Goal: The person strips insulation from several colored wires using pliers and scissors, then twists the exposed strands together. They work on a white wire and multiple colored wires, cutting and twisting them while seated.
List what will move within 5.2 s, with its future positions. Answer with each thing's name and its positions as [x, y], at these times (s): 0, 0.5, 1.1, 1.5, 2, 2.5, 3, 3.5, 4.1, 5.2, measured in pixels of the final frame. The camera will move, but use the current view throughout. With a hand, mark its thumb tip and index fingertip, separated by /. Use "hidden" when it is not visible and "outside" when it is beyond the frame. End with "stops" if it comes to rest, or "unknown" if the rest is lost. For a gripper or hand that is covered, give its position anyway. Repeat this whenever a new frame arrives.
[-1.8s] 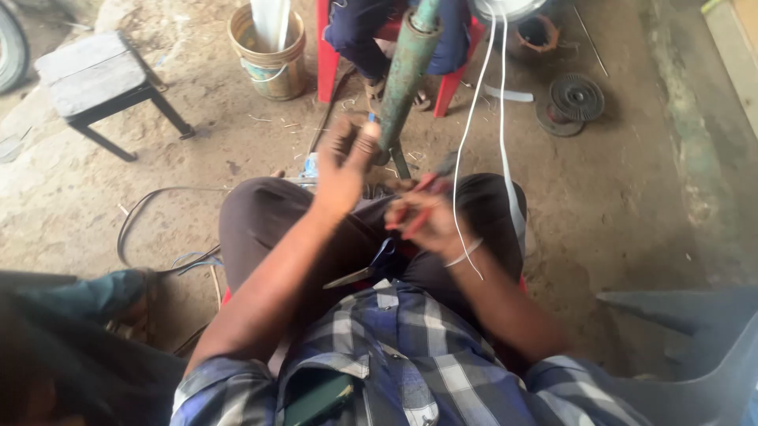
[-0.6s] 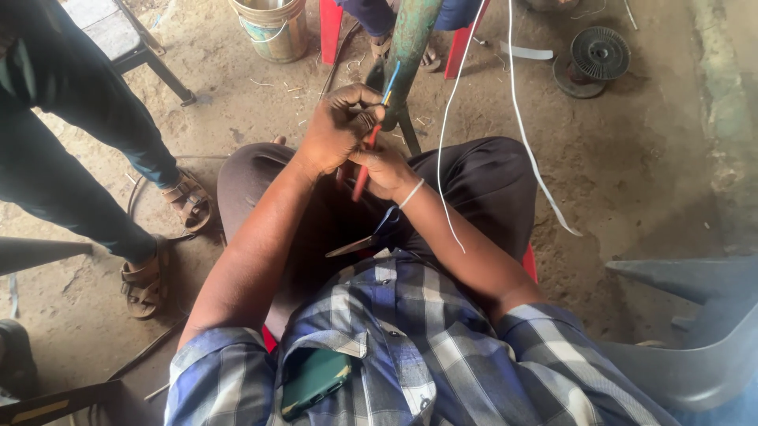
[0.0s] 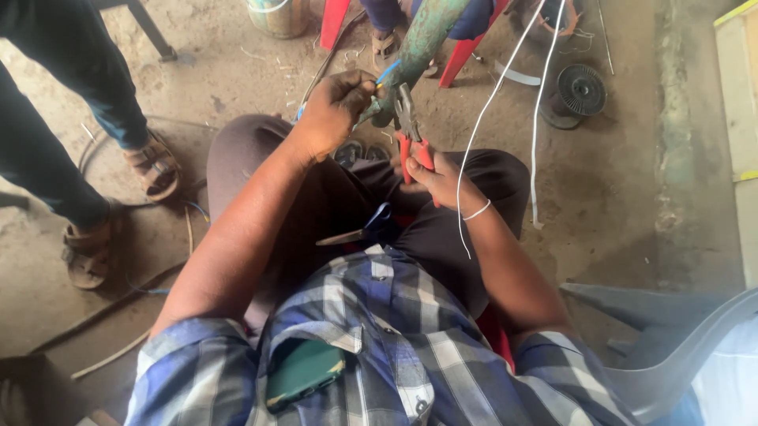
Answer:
red-handled pliers: [411, 136] [407, 136] [397, 129] [400, 138] [403, 138] [406, 145] [370, 109] [378, 88] [416, 112] [396, 121]
cable with blue, yellow and red wires: [379, 82] [388, 100] [382, 95] [381, 100] [379, 105] [381, 104] [368, 65] [381, 51] [341, 40] [369, 74]
left hand: [374, 85]/[384, 94] [383, 102]/[385, 117] [376, 96]/[377, 113] [379, 115]/[379, 105] [371, 125]/[371, 103] [407, 117]/[373, 118] [369, 111]/[379, 72] [367, 76]/[378, 55] [347, 51]/[350, 50] [373, 87]/[378, 95]
right hand: [406, 160]/[398, 137] [399, 159]/[396, 144] [383, 151]/[389, 139] [394, 164]/[394, 146] [390, 157]/[399, 138] [389, 151]/[398, 132] [345, 124]/[341, 96] [347, 91]/[338, 72] [402, 133]/[396, 116] [390, 151]/[392, 119]

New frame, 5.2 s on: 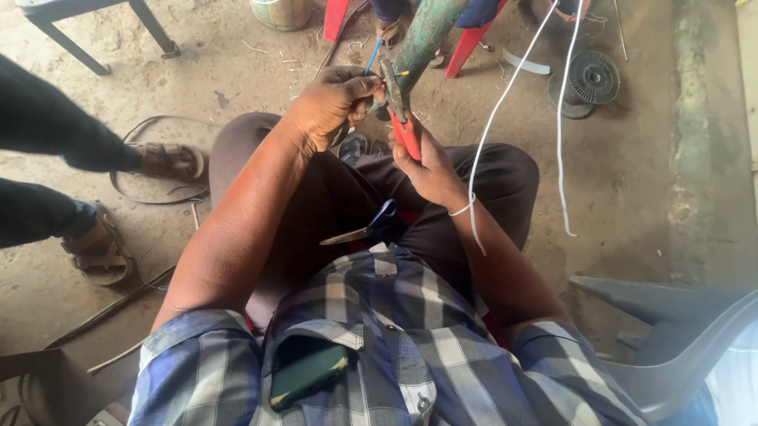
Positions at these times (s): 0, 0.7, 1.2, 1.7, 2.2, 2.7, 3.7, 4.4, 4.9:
red-handled pliers: [400, 116] [401, 119] [401, 126] [400, 127] [380, 70] [355, 153] [403, 113] stops
cable with blue, yellow and red wires: [372, 69] [376, 70] [386, 85] [386, 89] [340, 39] [425, 43] [361, 42] [383, 50] [378, 50]
left hand: [376, 82]/[381, 90] [387, 87]/[388, 102] [375, 94]/[372, 93] [406, 107]/[367, 102] [408, 73]/[372, 49] [414, 81]/[420, 44] [373, 61]/[364, 58] [393, 75]/[379, 74] [385, 81]/[387, 85]
right hand: [395, 147]/[397, 114] [391, 149]/[386, 135] [395, 154]/[398, 132] [391, 151]/[384, 140] [350, 116]/[339, 101] [346, 117]/[334, 112] [400, 145]/[397, 121] [386, 137]/[384, 126] [385, 128]/[398, 101]

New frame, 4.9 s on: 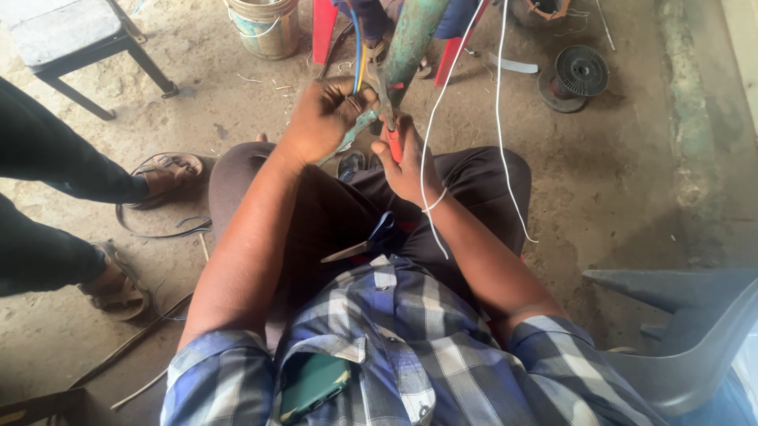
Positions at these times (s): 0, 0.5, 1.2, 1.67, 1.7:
red-handled pliers: [390, 124] [399, 134] [388, 142] [429, 138] [431, 137]
cable with blue, yellow and red wires: [359, 71] [378, 83] [374, 92] [346, 55] [347, 51]
left hand: [369, 99]/[372, 103] [401, 121]/[373, 112] [396, 121]/[363, 120] [366, 90]/[340, 88] [357, 83]/[337, 78]
right hand: [374, 143]/[385, 116] [394, 155]/[385, 137] [379, 165]/[372, 156] [408, 142]/[405, 142] [412, 138]/[409, 140]

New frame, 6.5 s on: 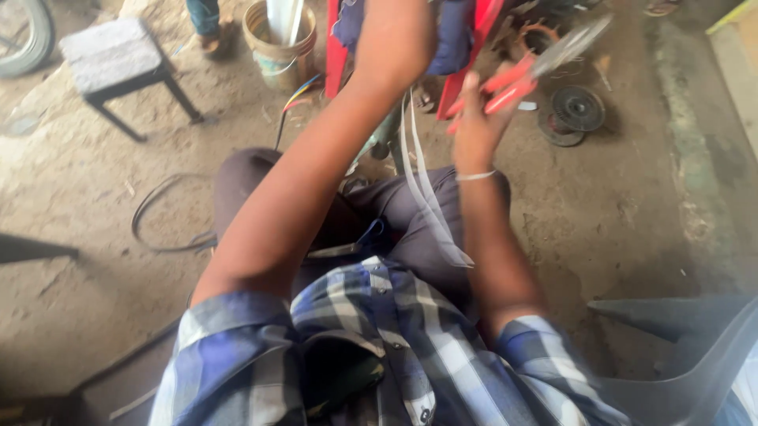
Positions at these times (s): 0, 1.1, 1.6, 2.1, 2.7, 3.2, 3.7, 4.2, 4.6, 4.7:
red-handled pliers: [523, 73] hidden [433, 130] [423, 135] [407, 127] [410, 124] [415, 126] [453, 224] [467, 300] [467, 300]
white lead wire: [406, 148] [400, 62] [396, 69] [402, 72] [417, 61] stops
white lead wire: [419, 148] [396, 58] [387, 65] [392, 68] [430, 61] stops
pair of short white wire pieces: hidden hidden hidden hidden [330, 200] [333, 194] [381, 103] [347, 158] [372, 173] [387, 196]
left hand: [425, 7]/[419, 8] [385, 100]/[391, 100] [387, 99]/[391, 96] [386, 108]/[389, 90] [386, 109]/[374, 82] [390, 110]/[379, 92] [382, 113]/[386, 104] [335, 74]/[337, 74] [371, 103]/[369, 110] [390, 124]/[388, 129]

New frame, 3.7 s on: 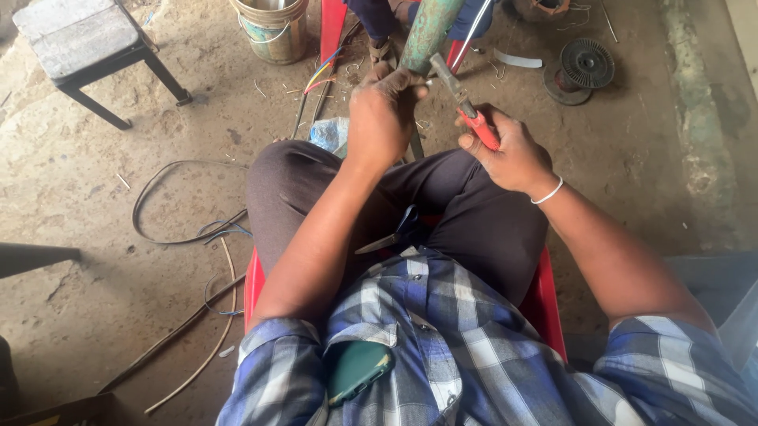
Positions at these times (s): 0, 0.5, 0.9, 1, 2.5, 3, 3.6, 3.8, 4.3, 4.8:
red-handled pliers: [468, 109] [503, 210] [514, 286] stops
blue-handled scissors: [397, 235] [397, 235] [397, 235] [397, 235] [397, 235] [397, 235] [397, 235] [397, 235] [397, 235] [371, 240]
pair of short white wire pieces: [426, 83] [384, 145] [409, 159] [426, 183] [439, 185] [477, 145] hidden hidden hidden hidden
left hand: [428, 95]/[432, 84] [369, 50]/[370, 50] [406, 81]/[404, 89] [428, 103]/[424, 109] [453, 148]/[444, 150] [456, 149]/[447, 155] [124, 215]/[117, 220] outside outside [36, 342]/[39, 349]
right hand: [459, 140]/[461, 121] [497, 237]/[508, 194] [517, 255]/[516, 225] [509, 231]/[513, 196] [459, 206]/[451, 207] [490, 170]/[482, 176] [444, 149]/[430, 145] [432, 157]/[421, 152] [433, 187]/[423, 178] [373, 252]/[374, 235]

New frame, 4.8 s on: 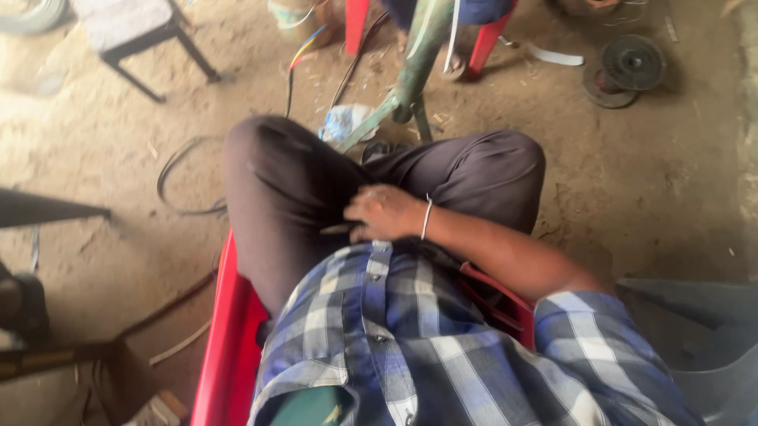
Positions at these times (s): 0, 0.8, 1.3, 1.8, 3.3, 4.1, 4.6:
blue-handled scissors: [349, 226] hidden hidden [626, 77] [669, 17] [632, 102] [532, 68]
white lead wire: [454, 35] [454, 35] [454, 35] [454, 35] [545, 41] [520, 35] [535, 31]
white lead wire: [451, 17] [451, 17] [451, 17] [451, 17] [451, 17] outside outside

